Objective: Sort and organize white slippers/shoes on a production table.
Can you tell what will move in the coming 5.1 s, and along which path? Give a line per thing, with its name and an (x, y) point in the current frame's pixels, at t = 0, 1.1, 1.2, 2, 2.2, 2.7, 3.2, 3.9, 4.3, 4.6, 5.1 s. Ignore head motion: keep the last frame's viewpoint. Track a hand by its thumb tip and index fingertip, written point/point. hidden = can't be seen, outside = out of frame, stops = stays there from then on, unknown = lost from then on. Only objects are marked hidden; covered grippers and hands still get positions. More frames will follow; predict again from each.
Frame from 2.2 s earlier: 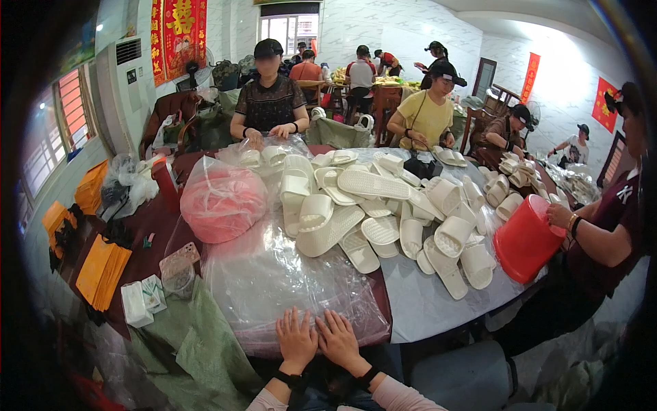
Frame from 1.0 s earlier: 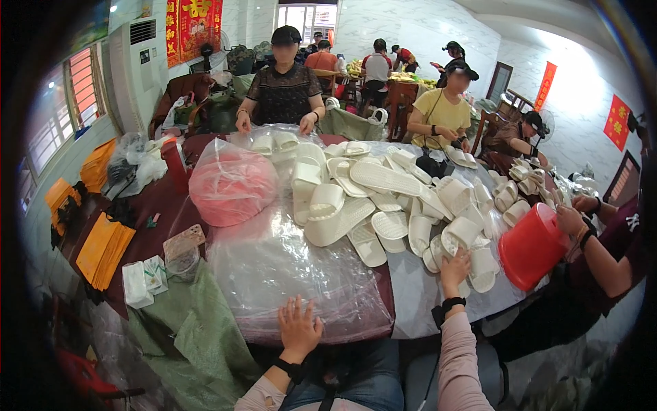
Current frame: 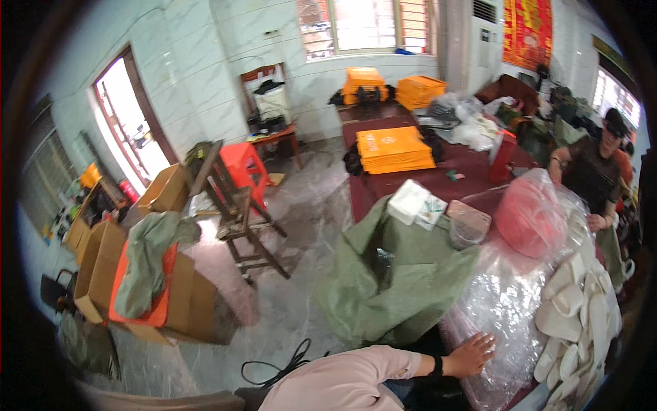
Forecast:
white slipper: hidden (518, 339) (515, 339) (517, 335) (517, 335) (511, 334) (521, 361) (531, 384) (529, 367) (529, 368) (517, 375)
white slipper: hidden (515, 379) (510, 375) (500, 379) (497, 385) (503, 372) (503, 372) (503, 372) (503, 372) (502, 373) (485, 398)
left hand: (482, 366)/(494, 349) (470, 364)/(481, 350) (469, 366)/(479, 351) (473, 366)/(485, 351) (471, 364)/(483, 350) (471, 364)/(482, 350) (472, 363)/(485, 348) (470, 361)/(484, 345) (470, 360)/(482, 344) (475, 359)/(485, 342) (476, 346)/(502, 331)
right hand: (549, 360)/(557, 353) (500, 385)/(511, 376) (497, 384)/(509, 374) (493, 373)/(516, 364) (494, 371)/(517, 362) (507, 349)/(521, 345) (514, 367)/(517, 368) (522, 380)/(527, 382) (505, 376)/(523, 371) (512, 372)/(519, 372) (492, 398)/(503, 389)

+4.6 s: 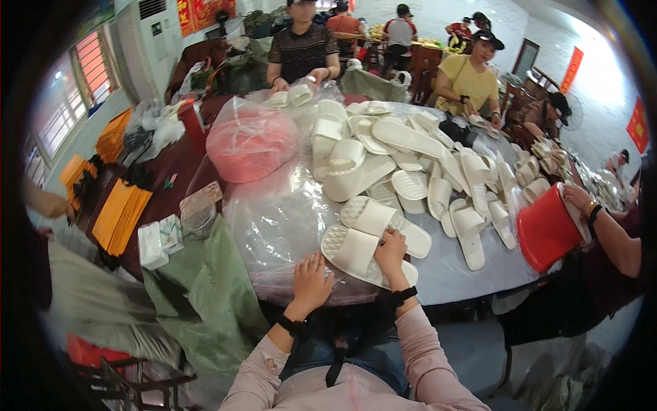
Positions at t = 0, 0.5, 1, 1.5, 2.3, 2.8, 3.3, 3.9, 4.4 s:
white slipper: (384, 225) (372, 250) (347, 294) (344, 300) (367, 273) (373, 284) (357, 299) (386, 275) (383, 266)
white slipper: (363, 257) (367, 297) (348, 341) (344, 346) (345, 313) (364, 327) (363, 349) (365, 315) (344, 302)
clear plastic bag: hidden hidden hidden (314, 242) (320, 241) (306, 241) (313, 244) (322, 260) (337, 258)
left hand: (330, 275)/(321, 257) (314, 272)/(315, 242) (296, 267)/(295, 252) (299, 256)/(298, 249) (312, 285)/(309, 264) (310, 292)/(315, 281) (317, 298)/(316, 279) (328, 303)/(343, 281) (361, 318)/(378, 298)
right hand: (375, 243)/(380, 236) (379, 282)/(377, 267) (359, 324)/(353, 309) (355, 328)/(347, 314) (355, 302)/(351, 288) (375, 316)/(371, 299) (377, 330)/(369, 313) (379, 302)/(381, 290) (379, 300)/(381, 291)

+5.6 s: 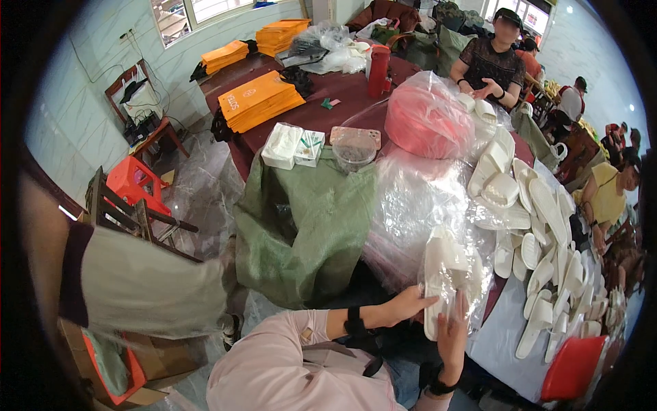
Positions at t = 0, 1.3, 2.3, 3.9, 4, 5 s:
white slipper: (467, 277) (469, 280) (344, 216) hidden hidden hidden
white slipper: (441, 279) (446, 282) (331, 230) hidden hidden hidden
clear plastic bag: (452, 272) (448, 283) (333, 219) hidden hidden hidden
white slipper: (535, 324) (535, 324) (535, 324) (535, 324) (535, 324) (515, 349)
green woven sack: (303, 228) (303, 228) (279, 253) (385, 244) stops
left hand: (439, 299)/(442, 297) (434, 324)/(435, 318) (320, 266)/(321, 263) (409, 277)/(414, 252) (408, 278)/(413, 252) unknown
right hand: (445, 318)/(461, 296) (441, 321)/(482, 307) (369, 286)/(389, 267) (523, 306)/(537, 310) (526, 306)/(540, 313) (529, 346)/(532, 355)

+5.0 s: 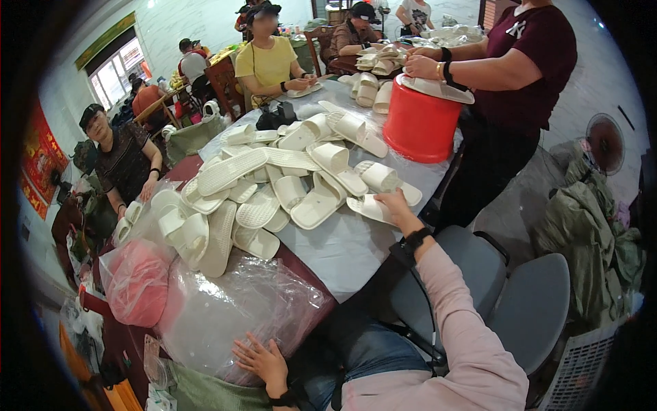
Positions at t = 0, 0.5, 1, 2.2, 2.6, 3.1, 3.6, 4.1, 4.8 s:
white slipper: (376, 211) (369, 207) (395, 207) (366, 305) (345, 339) (341, 349) (323, 344) (323, 335) (300, 331)
white slipper: (388, 182) (383, 179) (411, 186) (320, 288) (303, 323) (306, 325) (304, 309) (307, 301) (288, 303)
clear plastic bag: hidden hidden hidden (227, 329) (220, 321) (228, 317) (231, 318) (239, 312) (255, 311)
right hand: (374, 197)/(388, 186) (371, 184)/(371, 183) (394, 188)/(392, 190) (342, 279)/(337, 282) (319, 327)/(324, 330) (315, 332)/(319, 335) (314, 321)/(310, 324) (315, 313)/(307, 316) (310, 320)/(295, 312)

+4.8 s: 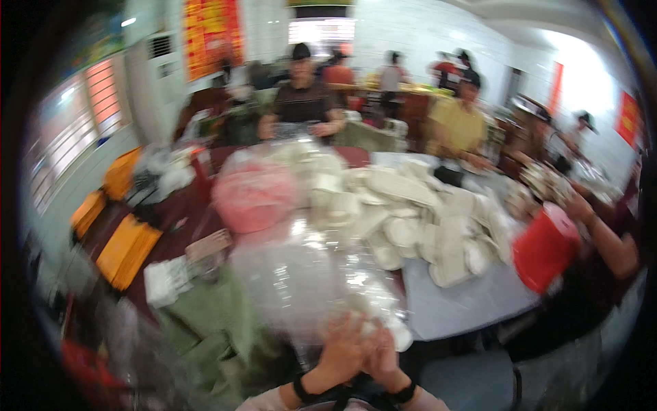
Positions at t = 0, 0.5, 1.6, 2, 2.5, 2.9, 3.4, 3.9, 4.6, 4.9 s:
white slipper: (364, 334) (368, 322) (368, 335) (393, 329) (435, 330) (393, 379) (394, 373) (377, 363) (375, 352) (372, 356)
white slipper: (380, 308) (396, 285) (387, 303) (413, 291) (467, 295) (384, 336) (376, 343) (381, 328) stops
clear plastic bag: (354, 293) (347, 282) (320, 284) (316, 287) (315, 292) (325, 285) (332, 288) (306, 302) (323, 283) (323, 287)
left hand: (372, 348)/(379, 330) (332, 313)/(291, 289) (313, 309)/(305, 293) (284, 302)/(279, 289) (286, 303)/(276, 288) (295, 307)/(297, 308) (286, 299)/(292, 291) (314, 326)/(307, 314) (319, 315)/(311, 316) (325, 319)/(319, 308)
right hand: (384, 332)/(373, 318) (398, 323)/(391, 310) (382, 343)/(384, 322) (417, 318)/(412, 308) (454, 330)/(459, 319) (400, 354)/(394, 351) (380, 361)/(376, 360) (381, 338)/(377, 338) (380, 328)/(373, 327) (378, 331)/(371, 331)

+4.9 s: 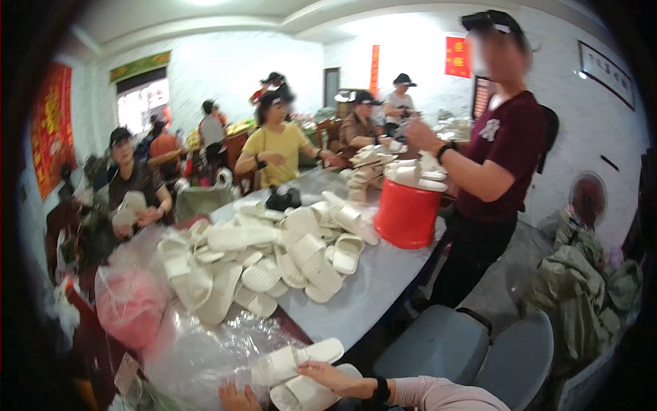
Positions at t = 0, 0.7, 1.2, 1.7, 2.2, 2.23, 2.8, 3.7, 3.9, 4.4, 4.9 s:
white slipper: (313, 390) (333, 382) (328, 388) (331, 388) (329, 378) (326, 377) (295, 384) (273, 373) (259, 369) (271, 363) (261, 354)
white slipper: (296, 362) (305, 353) (297, 365) (300, 366) (305, 353) (303, 350) (285, 350) (281, 341) (266, 346) (275, 354) (270, 348)
clear plastic bag: (226, 360) (220, 364) (224, 359) (231, 364) (229, 357) (229, 354) (255, 344) (273, 352) (263, 358) (272, 367) (272, 356)
left hand: (248, 386)/(238, 379) (225, 370)/(229, 377) (228, 377)/(221, 375) (253, 385)/(246, 374) (258, 381)/(253, 372) (259, 381)/(254, 372) (288, 382)/(285, 367) (288, 385)/(291, 376) (272, 382)/(268, 370) (290, 395)/(276, 367) outside
right hand: (298, 369)/(294, 371) (326, 356)/(322, 356) (316, 368)/(315, 367) (317, 369)/(317, 369) (313, 362)/(313, 360) (312, 361)/(311, 360) (301, 363)/(287, 359) (280, 364)/(283, 340) (297, 390)/(281, 358) (309, 383)/(309, 347) (312, 361)/(312, 347)

